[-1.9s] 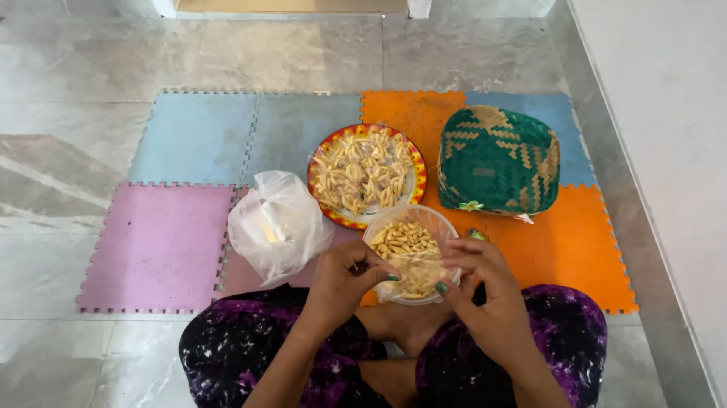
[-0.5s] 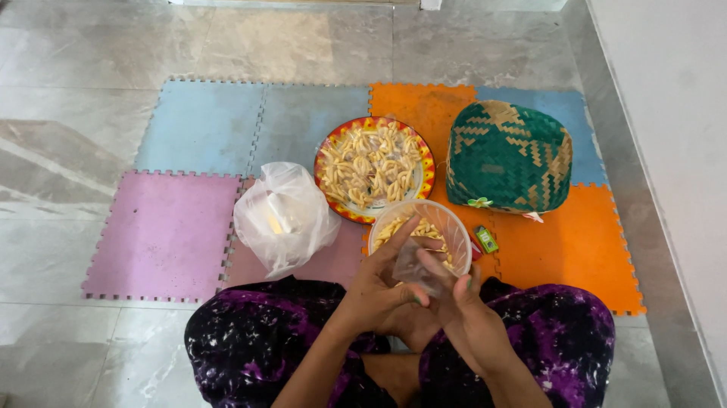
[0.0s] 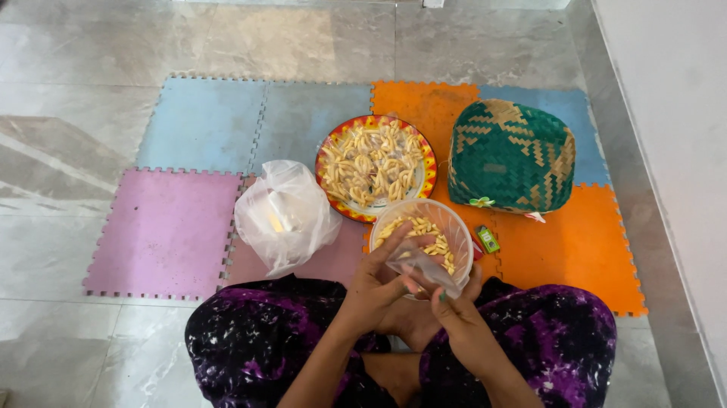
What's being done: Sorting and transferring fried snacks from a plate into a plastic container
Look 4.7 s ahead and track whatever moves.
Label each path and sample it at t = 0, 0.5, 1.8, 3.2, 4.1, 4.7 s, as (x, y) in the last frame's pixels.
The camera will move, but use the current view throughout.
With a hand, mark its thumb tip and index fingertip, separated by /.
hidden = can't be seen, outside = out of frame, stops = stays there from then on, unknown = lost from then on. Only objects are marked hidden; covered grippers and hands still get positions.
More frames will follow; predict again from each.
small clear plastic pouch: (423, 270) (423, 277) (376, 249) (364, 253) stops
left hand: (420, 281)/(413, 224) (416, 271)/(420, 240) (351, 246)/(355, 222) (322, 245)/(346, 225) (326, 248)/(349, 230) (332, 247)/(347, 229)
right hand: (433, 289)/(406, 275) (415, 308)/(406, 270) (496, 252)/(499, 215) (426, 251)/(421, 244) (404, 238)/(401, 230) (386, 245)/(381, 236)

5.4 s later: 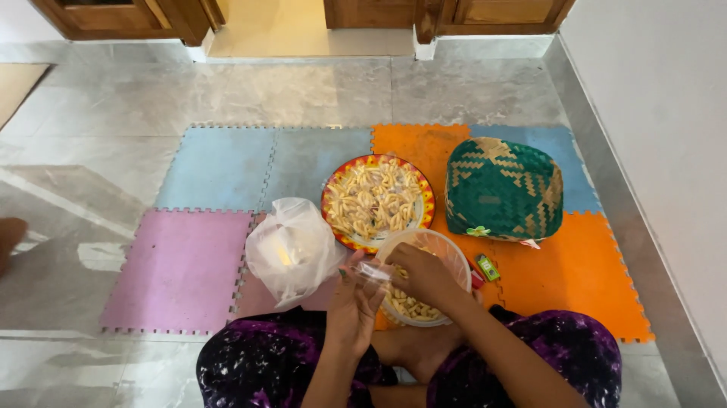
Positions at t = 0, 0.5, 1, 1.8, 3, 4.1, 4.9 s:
small clear plastic pouch: (377, 273) (389, 259) (408, 260) (423, 262) (433, 263) (399, 255) (377, 262)
fried snack stick: hidden (451, 251) (451, 251) (434, 259) hidden (390, 254) (376, 262)
left hand: (343, 268)/(361, 255) (361, 255)/(378, 243) (380, 249)/(395, 237) (396, 250)/(410, 239) (410, 254)/(420, 243) (365, 248)/(376, 237) (344, 258)/(361, 248)
right hand: (391, 280)/(388, 264) (459, 246)/(456, 230) (468, 254)/(471, 243) (461, 271)/(454, 263) (433, 296)/(422, 262) (463, 284)/(451, 259) (415, 269)/(409, 267)

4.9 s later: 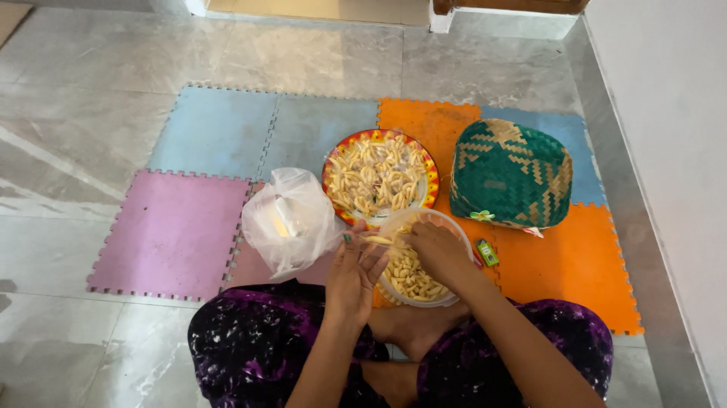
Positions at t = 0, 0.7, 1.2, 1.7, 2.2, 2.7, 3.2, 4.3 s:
small clear plastic pouch: (379, 240) (384, 244) (387, 245) (388, 249) (391, 249) (392, 250) (393, 245) (425, 244)
fried snack stick: (378, 240) (382, 243) (383, 244) (383, 247) (387, 247) (387, 248) (387, 243) (418, 240)
fried snack stick: hidden hidden hidden hidden hidden hidden (452, 234) (442, 249)
left hand: (346, 234)/(364, 225) (347, 237)/(367, 227) (351, 237)/(370, 228) (352, 238)/(371, 229) (354, 239)/(374, 230) (355, 239)/(375, 230) (357, 236)/(373, 226) (393, 229)/(409, 221)
right hand: (416, 250)/(409, 248) (412, 247)/(406, 237) (414, 247)/(408, 246) (429, 251)/(421, 255) (439, 255)/(422, 254) (432, 255)/(433, 262) (458, 237)/(458, 234) (461, 252)/(460, 249)

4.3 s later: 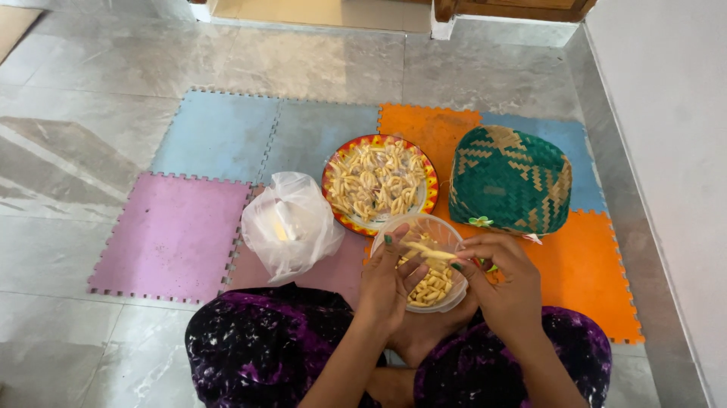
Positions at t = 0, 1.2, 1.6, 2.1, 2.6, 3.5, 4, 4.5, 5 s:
small clear plastic pouch: (423, 249) (431, 249) (430, 249) (423, 250) (385, 239) (391, 244) (391, 245) (389, 250) (395, 247)
fried snack stick: (416, 246) (423, 245) (422, 247) (416, 249) (377, 237) (384, 242) (383, 243) hidden hidden
fried snack stick: (438, 255) (423, 252) (422, 253) (414, 255) (376, 243) (383, 248) (382, 249) hidden hidden
left hand: (390, 234)/(407, 226) (401, 237)/(416, 228) (399, 238)/(412, 229) (392, 239)/(405, 231) (343, 232)/(364, 222) (351, 237)/(371, 228) (351, 237)/(371, 230) (356, 240)/(368, 232) (362, 236)/(373, 229)
right hand: (457, 259)/(457, 256) (439, 288)/(424, 260) (438, 286)/(423, 259) (463, 283)/(437, 263) (487, 250)/(475, 235) (422, 257)/(422, 246) (419, 258)/(422, 257) (417, 262)/(415, 259) (410, 263)/(408, 246)

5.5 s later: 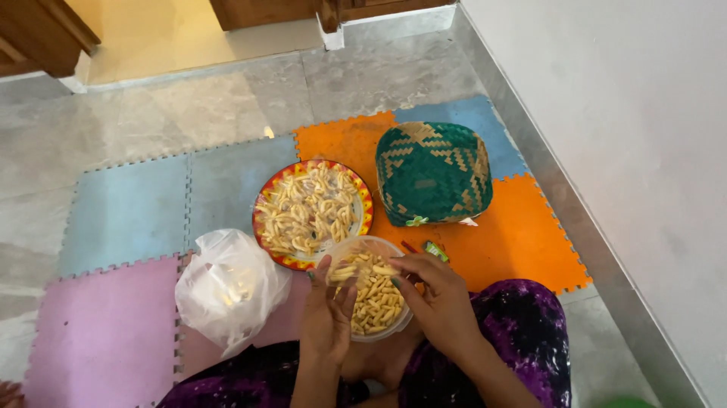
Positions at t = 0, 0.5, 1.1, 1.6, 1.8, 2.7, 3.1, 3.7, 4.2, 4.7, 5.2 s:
small clear plastic pouch: (350, 273) (353, 279) (359, 288) (361, 287) (368, 288) (373, 293) (371, 291) (367, 292) (361, 292) (333, 292) (314, 296)
fried snack stick: (386, 271) (369, 284) (359, 297) (356, 291) (361, 293) hidden hidden hidden hidden hidden hidden
left hand: (314, 270)/(327, 258) (321, 277)/(333, 262) (332, 280)/(346, 264) (328, 278)/(342, 263) (335, 279)/(350, 263) (337, 284)/(353, 265) (335, 287)/(349, 268) (331, 288)/(342, 268) (324, 288)/(339, 268) (290, 297)/(305, 276) (267, 305)/(289, 281)
right hand: (396, 278)/(389, 260) (384, 291)/(378, 272) (378, 302)/(386, 296) (387, 319)/(376, 293) (380, 321)/(366, 299) (372, 323)/(357, 305) (372, 315)/(355, 302) (363, 317)/(348, 304) (376, 320)/(359, 299) (428, 273)/(413, 256) (373, 300)/(360, 284)

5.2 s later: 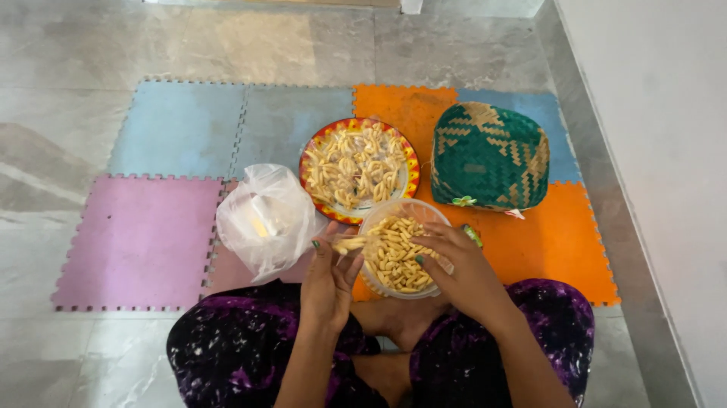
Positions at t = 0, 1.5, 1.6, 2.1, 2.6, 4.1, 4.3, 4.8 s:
small clear plastic pouch: (357, 244) (356, 248) (356, 246) (365, 245) (376, 245) (409, 257) (416, 259) (422, 262)
fried snack stick: hidden hidden hidden hidden (423, 213) (414, 257) (410, 254) hidden
left hand: (314, 240)/(333, 225) (317, 242)/(337, 229) (318, 241)/(338, 229) (323, 240)/(344, 227) (336, 237)/(354, 224) (384, 245)/(400, 231) (382, 244)/(399, 229) (389, 245)/(406, 232)
right hand: (419, 259)/(409, 241) (390, 242)/(389, 231) (390, 242)/(388, 231) (396, 243)/(386, 234) (448, 218)/(433, 209) (436, 272)/(436, 268) (444, 271)/(425, 255) (438, 284)/(432, 300)

